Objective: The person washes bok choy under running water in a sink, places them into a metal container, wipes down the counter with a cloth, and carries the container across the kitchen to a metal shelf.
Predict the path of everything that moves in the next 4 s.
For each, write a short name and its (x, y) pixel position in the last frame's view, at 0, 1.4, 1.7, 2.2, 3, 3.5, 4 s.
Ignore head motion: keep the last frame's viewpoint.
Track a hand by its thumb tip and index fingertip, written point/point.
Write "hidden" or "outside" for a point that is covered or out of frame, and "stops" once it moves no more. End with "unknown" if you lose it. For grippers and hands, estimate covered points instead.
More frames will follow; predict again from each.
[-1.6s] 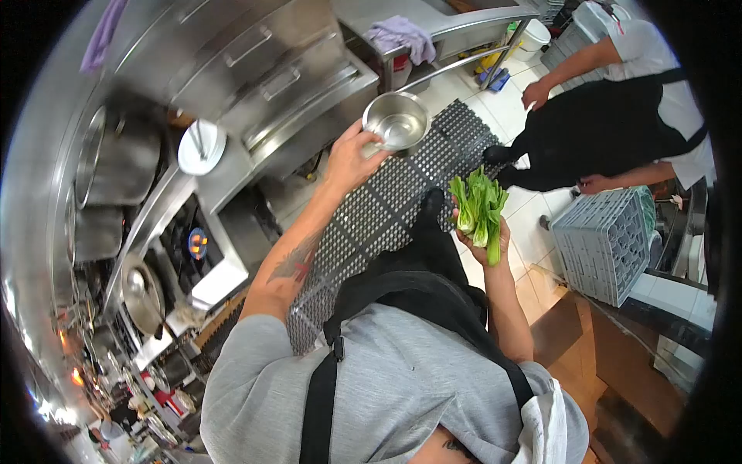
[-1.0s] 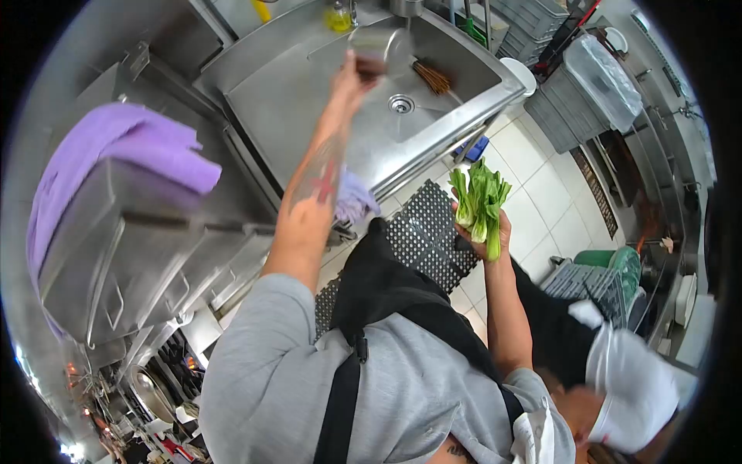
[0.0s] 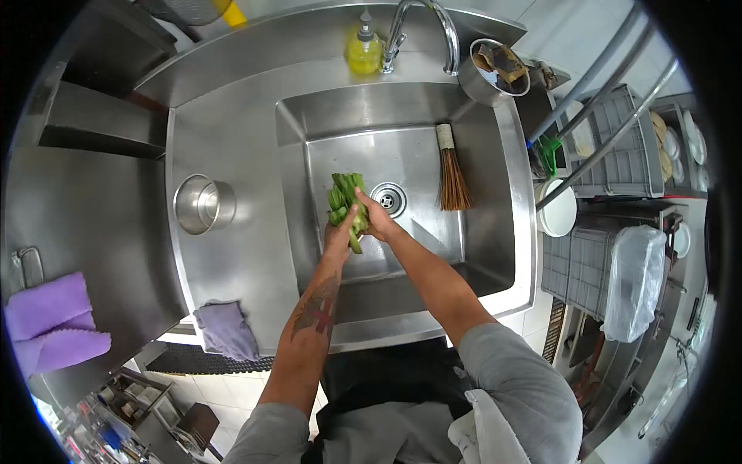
single bok choy: hidden hidden (395, 149) (389, 151) (412, 184) (411, 138) (415, 129)
left hand: (353, 204)/(350, 206) (402, 140)/(396, 149) (395, 133)/(400, 141) (380, 136)/(387, 148) (400, 148)/(394, 147) (422, 144)/(423, 141) (424, 136)/(430, 140)
right hand: (358, 188)/(346, 200) (367, 174)/(371, 173) (390, 147)/(385, 147) (394, 141)/(389, 139) (413, 148)/(403, 153) (433, 160)/(434, 156) (414, 189)/(417, 188)

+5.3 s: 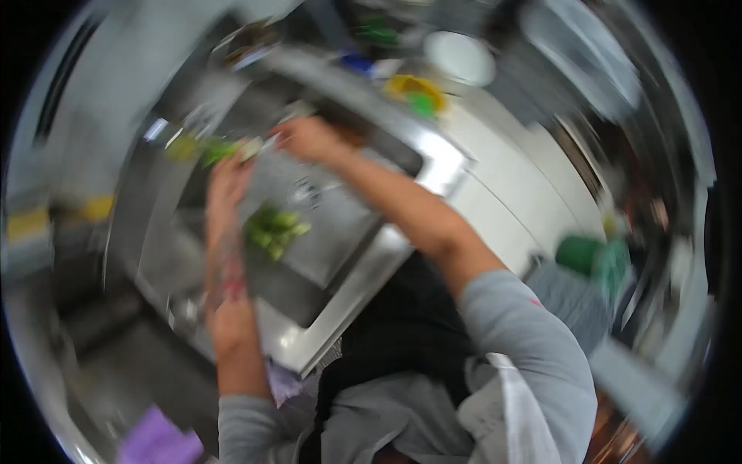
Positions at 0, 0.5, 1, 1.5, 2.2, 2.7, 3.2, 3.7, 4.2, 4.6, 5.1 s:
single bok choy: (228, 150) (218, 161) (217, 160) (222, 136) (224, 130) (174, 288) (184, 311) stops
single bok choy: hidden hidden hidden hidden hidden hidden (279, 203) (226, 128) (221, 140) (214, 144) (212, 136)
left hand: (237, 149)/(243, 143) (226, 154)/(224, 148) (221, 150)/(228, 150) (212, 139)/(224, 130) (215, 144)/(220, 146) (162, 303)/(164, 301) (187, 301)/(187, 300) (227, 140)/(241, 137) (220, 142)/(235, 137) (219, 142)/(233, 139) (214, 136)/(228, 130)
right hand: (281, 148)/(272, 136) (234, 140)/(235, 145) (224, 147)/(230, 146) (234, 150)/(235, 145) (225, 161)/(232, 160) (255, 203)/(264, 200) (281, 211)/(283, 209) (241, 162)/(236, 147) (230, 157)/(240, 156) (234, 167)/(241, 157) (223, 141)/(233, 144)

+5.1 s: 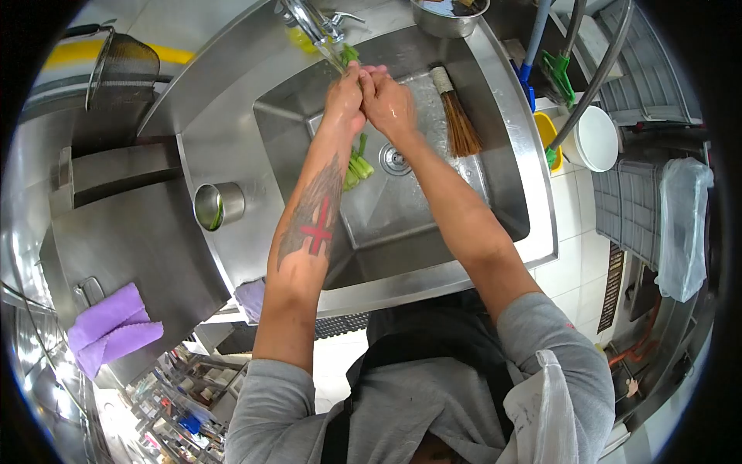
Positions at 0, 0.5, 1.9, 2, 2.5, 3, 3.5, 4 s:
single bok choy: (350, 58) (386, 148) (197, 207) (202, 211) stops
single bok choy: hidden hidden (373, 115) (374, 116) (355, 68) (355, 70) (341, 77) (338, 79)
left hand: (356, 63)/(375, 66) (333, 70)/(318, 74) (191, 202)/(200, 217) (182, 216)/(187, 231) (361, 74)/(372, 81) (365, 81)/(370, 82) (351, 68)/(365, 65) (345, 67)/(362, 65)
right hand: (366, 76)/(370, 83) (395, 160)/(400, 168) (366, 116)/(364, 116) (365, 118)/(363, 118) (363, 93)/(367, 87) (373, 80)/(376, 86) (371, 88)/(375, 80) (364, 76)/(359, 77)

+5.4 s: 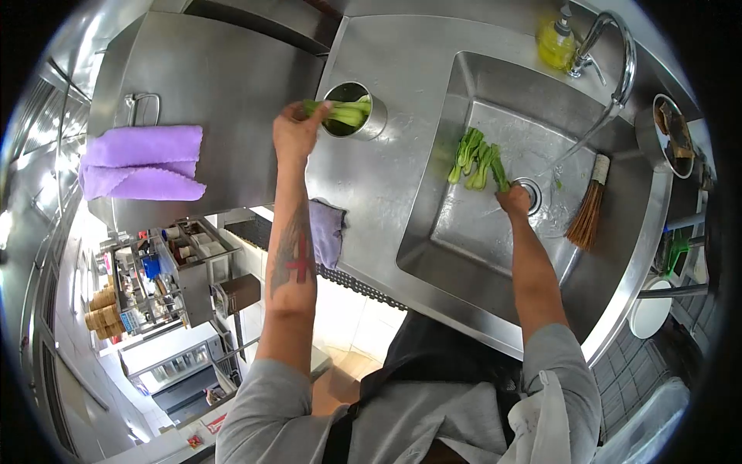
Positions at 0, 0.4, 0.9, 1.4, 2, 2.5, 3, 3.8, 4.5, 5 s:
single bok choy: (500, 172) (559, 139) (577, 163) (581, 147) (563, 121) (568, 117) (578, 141) (540, 154) (449, 237) (331, 101)
single bok choy: hidden hidden hidden hidden hidden hidden hidden hidden (487, 164) (506, 166)
left hand: (317, 103)/(305, 105) (534, 161)/(530, 163) (582, 141)/(580, 150) (584, 145)/(580, 156) (561, 135)/(560, 133) (589, 138)/(580, 143) (572, 145)/(556, 124) (549, 171)/(545, 159) (437, 234)/(432, 233) (313, 129)/(317, 126)
right hand: (501, 191)/(513, 187) (558, 153)/(550, 154) (591, 183)/(600, 178) (586, 149)/(577, 152) (580, 149)/(568, 151) (576, 151)/(573, 139) (589, 136)/(584, 132) (561, 140)/(564, 142) (476, 190)/(491, 180) (500, 174)/(499, 175)

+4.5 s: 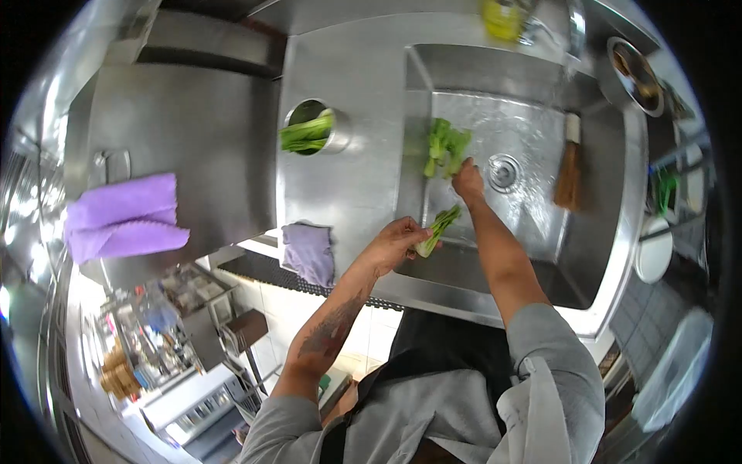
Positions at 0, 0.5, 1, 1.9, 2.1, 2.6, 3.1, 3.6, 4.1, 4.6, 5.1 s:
single bok choy: (437, 231) (294, 122) (294, 122) (294, 122) (294, 122) (294, 122) (294, 122) (294, 122) (294, 122) hidden hidden
single bok choy: (459, 151) (478, 148) (524, 80) (557, 89) (545, 89) (533, 80) (536, 78) (556, 152) (474, 170) (302, 118) (302, 118)
left hand: (424, 231)/(419, 230) (281, 154)/(284, 150) (537, 103)/(540, 112) (551, 96)/(554, 93) (551, 107)/(551, 104) (553, 99)/(557, 100) (536, 102)/(531, 96) (561, 80)/(563, 87) (494, 186)/(488, 191) (274, 148)/(277, 151) (339, 183)/(312, 183)
right hand: (454, 178)/(467, 165) (474, 157)/(473, 159) (526, 118)/(529, 113) (564, 92)/(549, 92) (564, 85)/(546, 87) (562, 93)/(550, 94) (545, 105)/(535, 101) (569, 188)/(564, 189) (502, 195)/(495, 196) (505, 103)/(504, 110) (448, 176)/(457, 176)

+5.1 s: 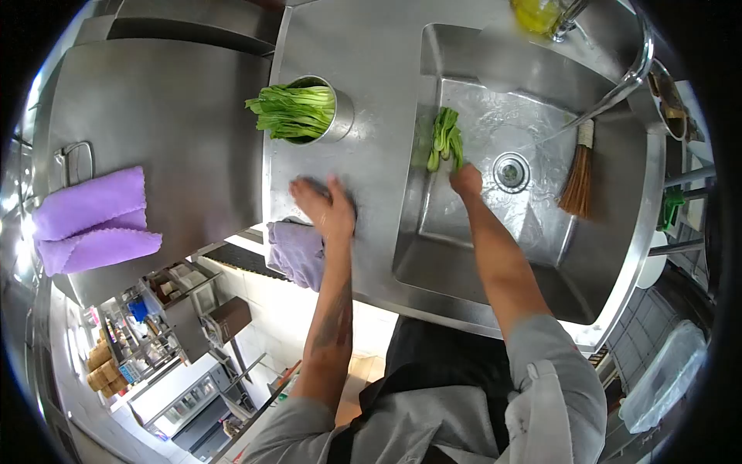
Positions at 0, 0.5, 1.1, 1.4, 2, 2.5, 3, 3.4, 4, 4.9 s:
small round metal container: (319, 111) (319, 111) (319, 111) (319, 111) (319, 111) (319, 111) (319, 111) (319, 111) (526, 116) (527, 201)
small pale lavender cloth: (296, 253) (296, 253) (296, 253) (296, 253) (296, 253) (296, 253) (280, 237) (316, 193) (356, 152) (366, 262)
single bok choy: (457, 148) (529, 94) (548, 70) (552, 83) (494, 105) (283, 82) (302, 89) hidden hidden hidden
left hand: (337, 178)/(304, 177) (562, 132)/(548, 135) (593, 111)/(592, 134) (583, 99)/(594, 119) (554, 122)/(540, 160) (271, 93)/(294, 100) (302, 216)/(271, 195) (345, 195)/(328, 158) (403, 150)/(383, 103) (351, 246)/(343, 228)
right hand: (453, 171)/(462, 172) (560, 116)/(553, 126) (580, 132)/(578, 128) (613, 153)/(620, 136) (555, 70)/(550, 66) (512, 182)/(516, 178) (463, 172)/(466, 170) (448, 112)/(454, 115) (552, 133)/(559, 145) (557, 211)/(554, 222)

